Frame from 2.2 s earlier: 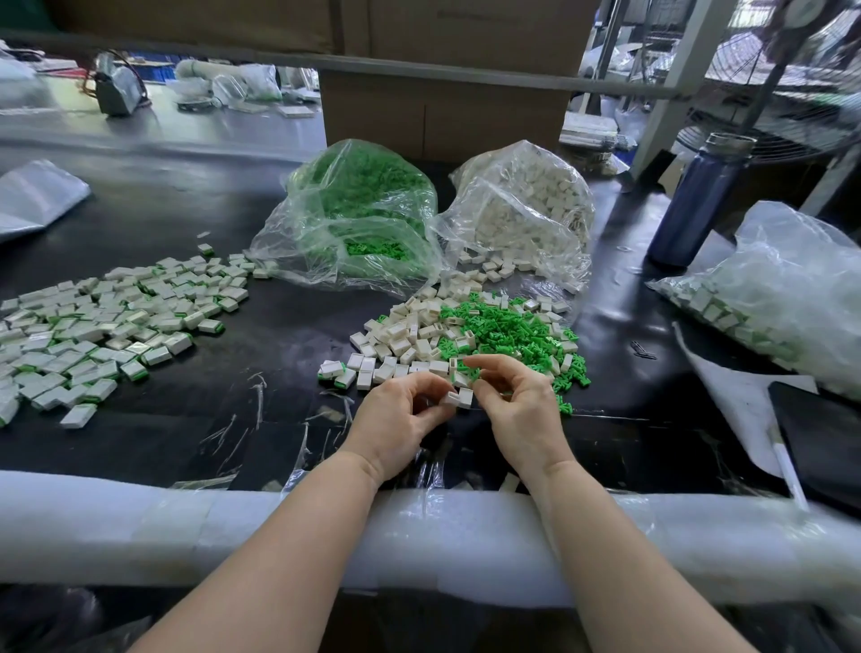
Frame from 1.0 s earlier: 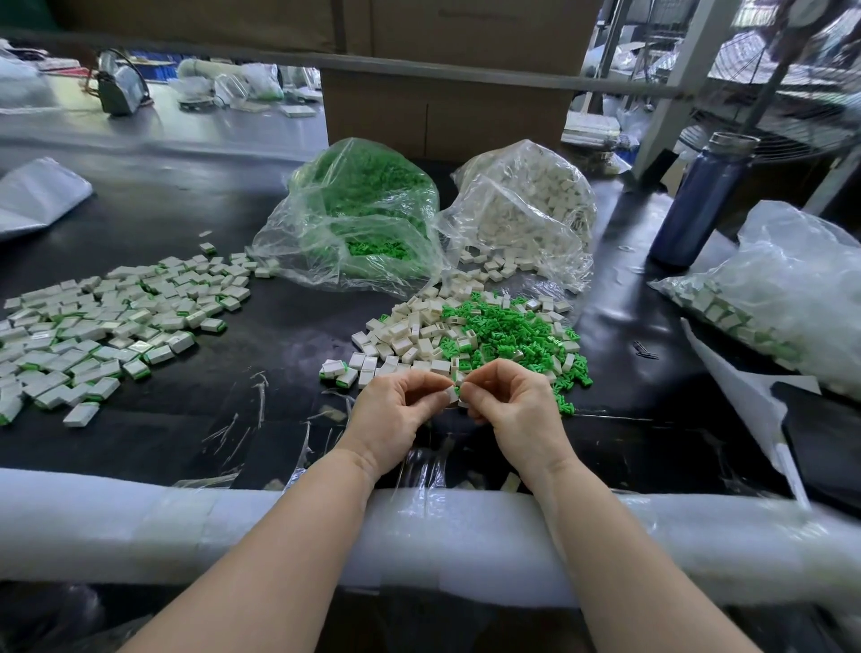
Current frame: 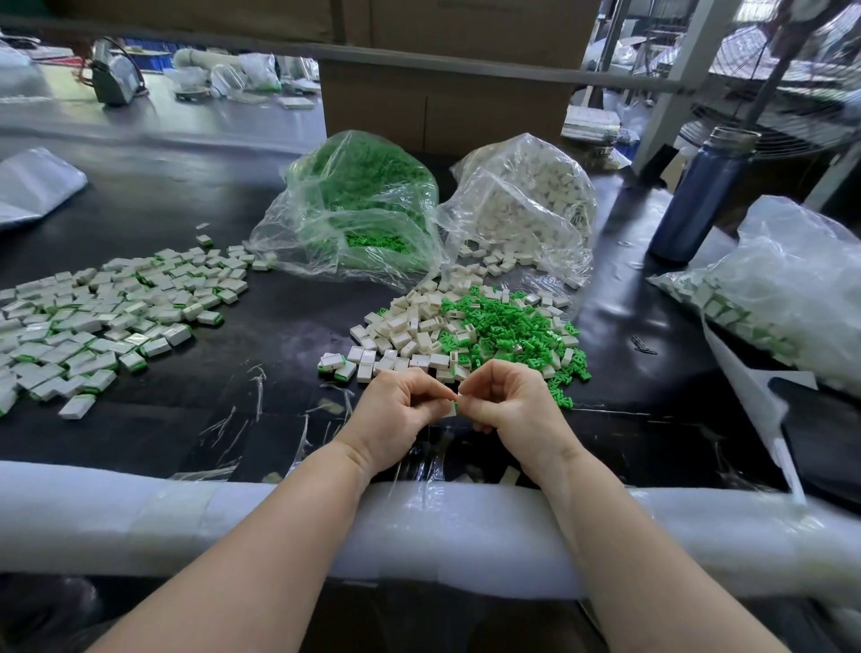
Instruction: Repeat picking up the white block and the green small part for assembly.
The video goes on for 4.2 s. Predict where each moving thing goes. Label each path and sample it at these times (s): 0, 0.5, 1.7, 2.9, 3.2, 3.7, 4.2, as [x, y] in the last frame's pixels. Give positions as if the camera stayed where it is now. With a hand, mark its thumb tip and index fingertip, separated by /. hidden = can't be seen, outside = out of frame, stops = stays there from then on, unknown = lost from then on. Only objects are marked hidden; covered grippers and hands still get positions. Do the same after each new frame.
white block: [451, 408] [449, 390] [443, 391] [452, 387] [443, 392] hidden hidden
small green part: [459, 387] [460, 389] hidden hidden [450, 389] [436, 383] hidden
left hand: [452, 404]/[459, 398] [456, 395]/[458, 375] [457, 400]/[453, 381] [457, 387]/[459, 386] [452, 391]/[457, 388] [456, 394]/[468, 380] [454, 399]/[470, 388]
right hand: [452, 404]/[459, 396] [457, 379]/[458, 379] [452, 379]/[460, 393] [450, 380]/[457, 388] [447, 379]/[454, 386] [443, 381]/[434, 390] [444, 388]/[436, 392]

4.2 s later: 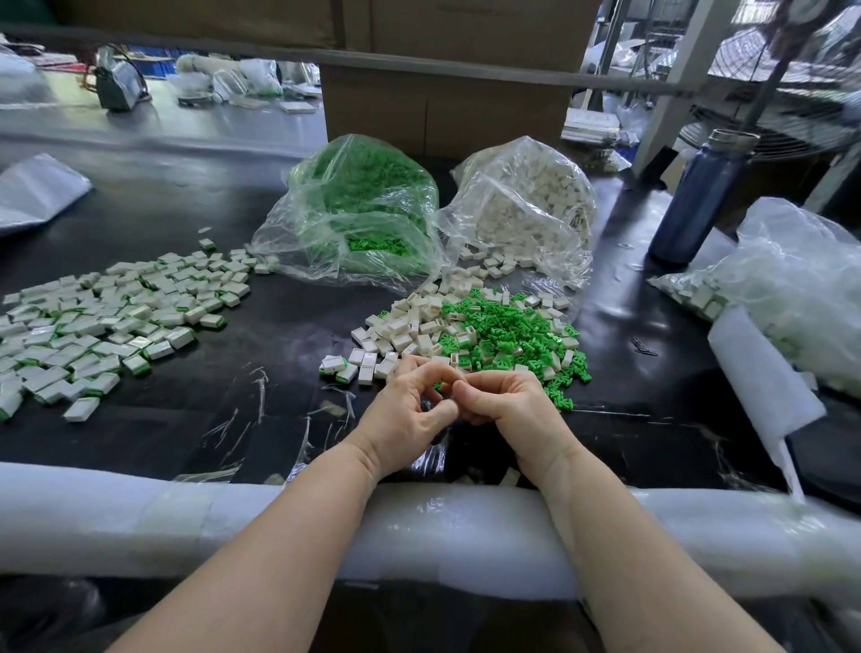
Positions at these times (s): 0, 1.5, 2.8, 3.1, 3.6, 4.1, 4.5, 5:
left hand: [454, 401]/[470, 390] [455, 407]/[466, 399] [340, 359]/[337, 336] [351, 365]/[331, 340] [443, 387]/[439, 381] [458, 396]/[459, 368] [469, 392]/[467, 374] [458, 405]/[458, 383]
right hand: [445, 389]/[437, 393] [448, 394]/[440, 398] [486, 365]/[489, 372] [484, 373]/[481, 377] [500, 375]/[499, 363] [488, 373]/[485, 364] [495, 368]/[490, 362] [489, 365]/[477, 353]

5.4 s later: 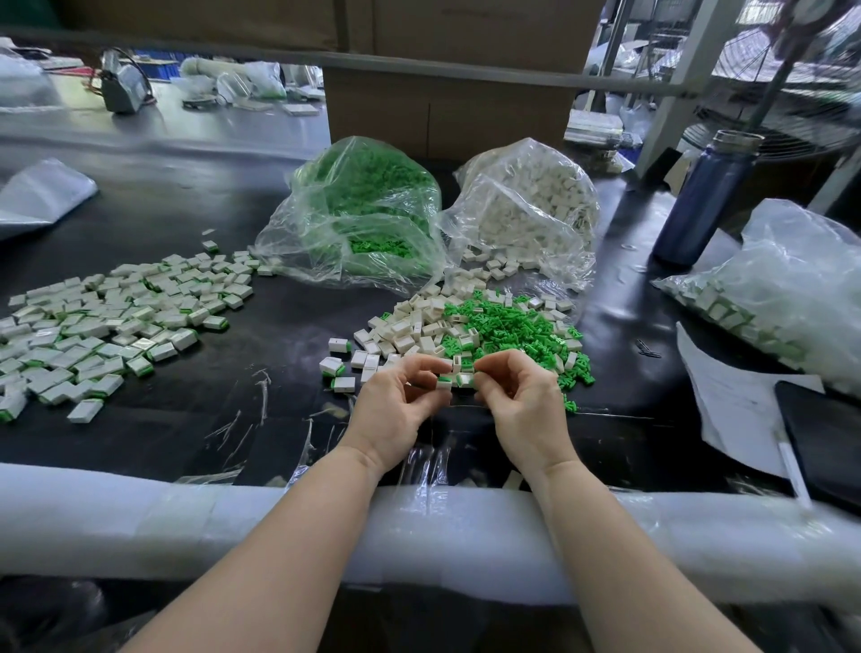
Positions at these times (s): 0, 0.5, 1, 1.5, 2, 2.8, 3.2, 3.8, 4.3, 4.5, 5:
white block with green end: [445, 381] [449, 386] [450, 396] [451, 417] [459, 456] stops
white block with green end: [465, 380] [465, 381] [465, 387] [478, 420] [479, 460] stops
white block: hidden hidden hidden hidden hidden hidden [444, 379] [449, 393] [454, 392] [454, 398] [457, 408]
small green part: hidden hidden hidden hidden hidden hidden [469, 378] [461, 384] [461, 385] [461, 395] [464, 403]
left hand: [450, 393]/[457, 372] [454, 394]/[459, 382] [453, 395]/[456, 374] [477, 409]/[486, 395] [457, 395]/[469, 398] [410, 377]/[409, 363] [443, 374]/[448, 365] [444, 384]/[463, 379] [452, 391]/[458, 385] [452, 394]/[461, 390] [455, 405]/[466, 403]
right hand: [472, 374]/[471, 368] [473, 385]/[464, 382] [489, 386]/[459, 364] [513, 370]/[489, 361] [513, 366]/[489, 359] [479, 377]/[474, 366] [471, 380]/[471, 370] [462, 384]/[461, 380] [463, 386]/[457, 383] [461, 395]/[466, 384] [461, 408]/[467, 398]

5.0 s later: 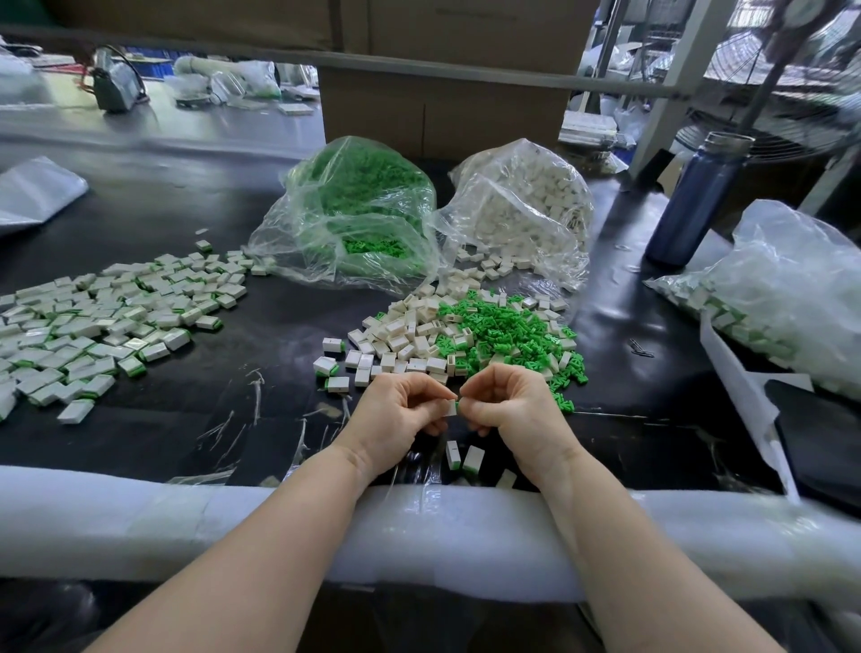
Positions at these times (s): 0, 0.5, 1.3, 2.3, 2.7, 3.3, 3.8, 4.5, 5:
white block: [451, 408] [452, 417] [451, 393] [443, 391] [442, 391] [442, 390] [442, 390] hidden hidden
small green part: [457, 403] [457, 398] [457, 391] [451, 386] [450, 386] [449, 385] [449, 384] [356, 355] hidden
left hand: [449, 405]/[459, 403] [454, 412]/[463, 411] [452, 390]/[459, 394] [451, 387]/[460, 381] [453, 398]/[465, 392] [456, 406]/[468, 403] [451, 387]/[452, 384] [342, 354]/[344, 335] [349, 368]/[322, 344]
right hand: [455, 408]/[461, 397] [455, 414]/[460, 403] [457, 381]/[458, 392] [448, 371]/[434, 381] [445, 385]/[437, 394] [448, 391]/[443, 400] [453, 380]/[452, 378] [479, 365]/[479, 369] [507, 367]/[498, 366]

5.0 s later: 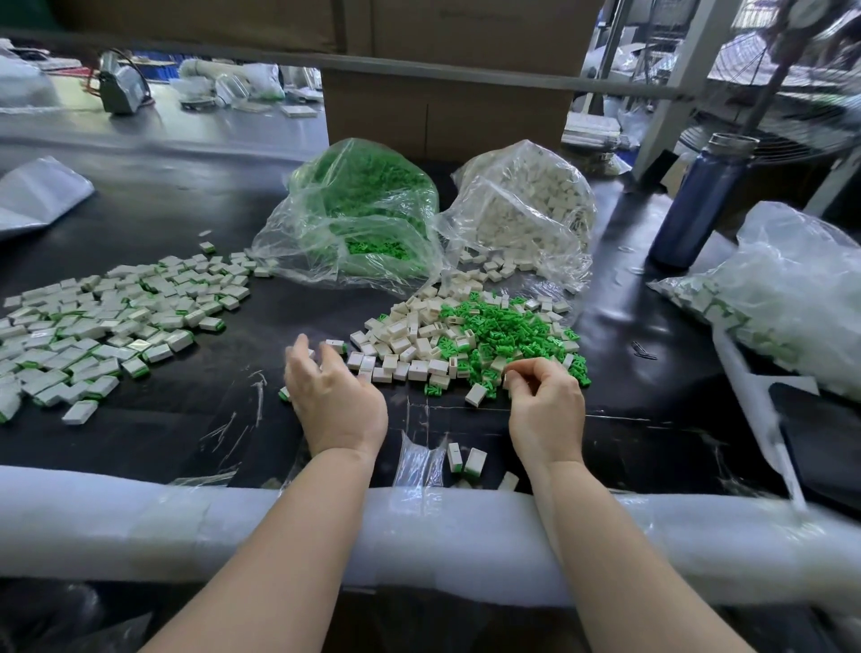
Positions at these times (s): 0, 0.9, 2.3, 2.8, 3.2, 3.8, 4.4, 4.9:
white block: [475, 394] [454, 404] [443, 388] [448, 399] [449, 409] [447, 386] [450, 401] [452, 395]
left hand: [351, 370]/[324, 346] [459, 401]/[459, 379] [451, 388]/[449, 382] [446, 393]/[459, 392] [448, 402]/[462, 404] [447, 382]/[453, 386] [449, 396]/[457, 403] [452, 393]/[459, 395]
right hand: [509, 369]/[500, 368] [464, 388]/[460, 374] [456, 385]/[449, 381] [453, 400]/[459, 393] [448, 407]/[457, 399] [458, 381]/[457, 383] [454, 391]/[456, 399] [455, 388]/[454, 396]

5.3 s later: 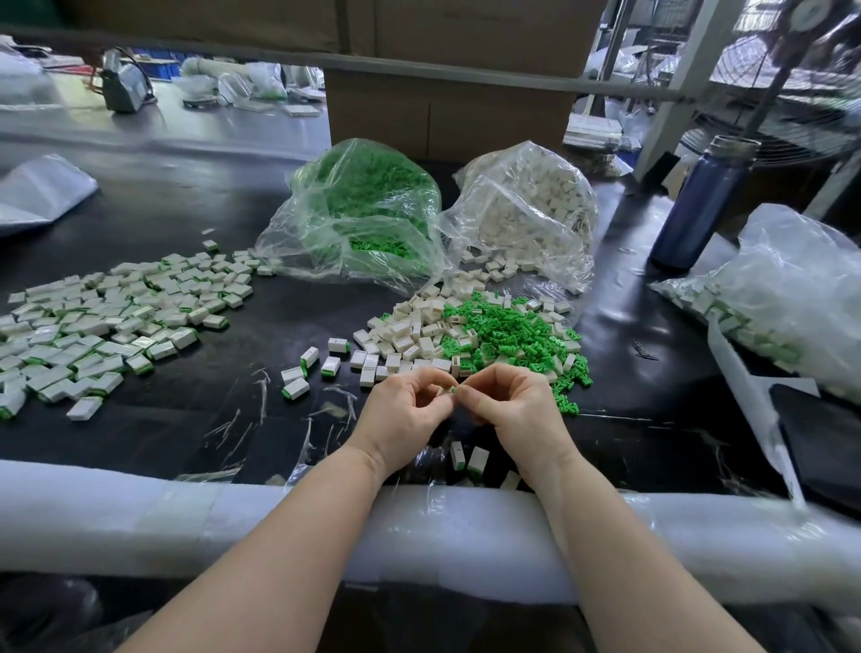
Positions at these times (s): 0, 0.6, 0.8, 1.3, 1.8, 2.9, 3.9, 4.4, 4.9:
white block: hidden hidden hidden hidden hidden [442, 380] [442, 381] [446, 387] [446, 396]
left hand: [454, 393]/[462, 389] [463, 394]/[471, 385] [458, 399]/[470, 386] [456, 404]/[470, 396] [456, 400]/[470, 392] [382, 354]/[383, 337] [435, 379]/[442, 353] [442, 380]/[446, 357] [446, 382]/[450, 363]
right hand: [450, 390]/[457, 395] [450, 376]/[439, 396] [446, 382]/[440, 394] [449, 390]/[441, 397] [450, 384]/[444, 399] [477, 371]/[480, 377] [510, 383]/[499, 373] [489, 381]/[492, 374] [493, 382]/[494, 374]

